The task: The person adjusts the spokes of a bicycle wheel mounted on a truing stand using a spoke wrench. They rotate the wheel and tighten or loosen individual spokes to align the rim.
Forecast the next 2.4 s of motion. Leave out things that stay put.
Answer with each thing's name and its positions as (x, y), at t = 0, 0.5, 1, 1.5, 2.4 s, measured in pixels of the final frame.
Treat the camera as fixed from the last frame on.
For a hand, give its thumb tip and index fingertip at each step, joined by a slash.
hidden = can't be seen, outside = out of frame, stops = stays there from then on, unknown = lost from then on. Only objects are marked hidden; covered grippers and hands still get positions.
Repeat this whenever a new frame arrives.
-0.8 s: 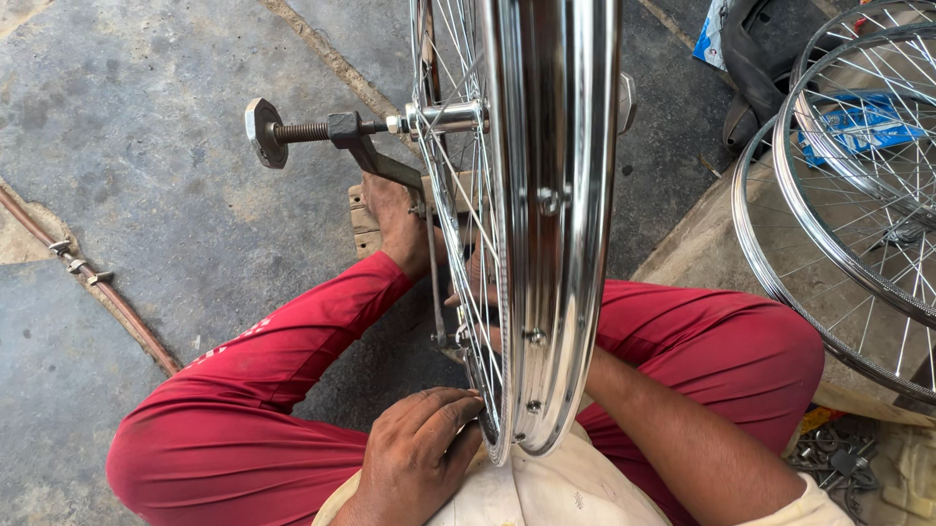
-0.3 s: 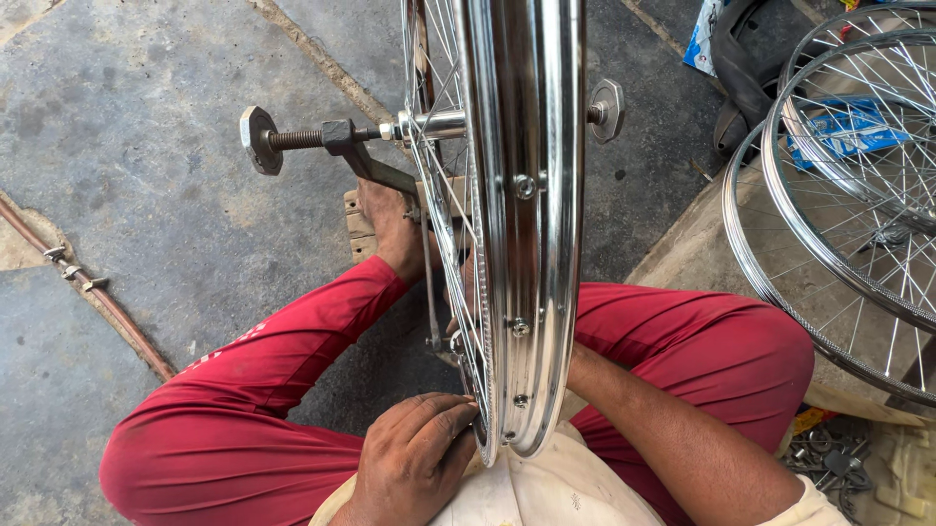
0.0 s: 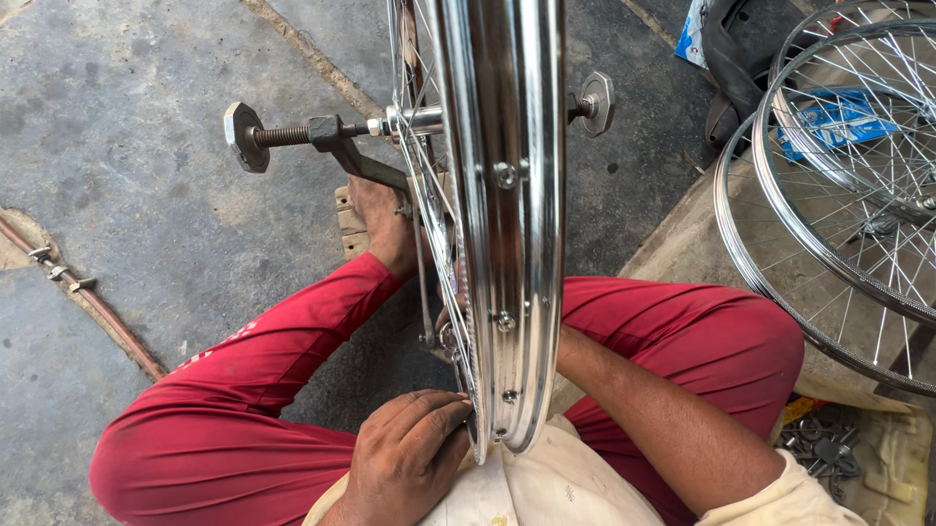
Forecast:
chrome spoked bicycle wheel: (488, 202) (499, 198) (515, 204) (516, 202) (505, 202)
small metal spoke wrench: (448, 336) hidden hidden hidden (448, 311)
right hand: (462, 308)/(445, 315) (478, 293)/(464, 304) (475, 310)/(454, 302) (474, 348)/(452, 314) (468, 310)/(456, 303)

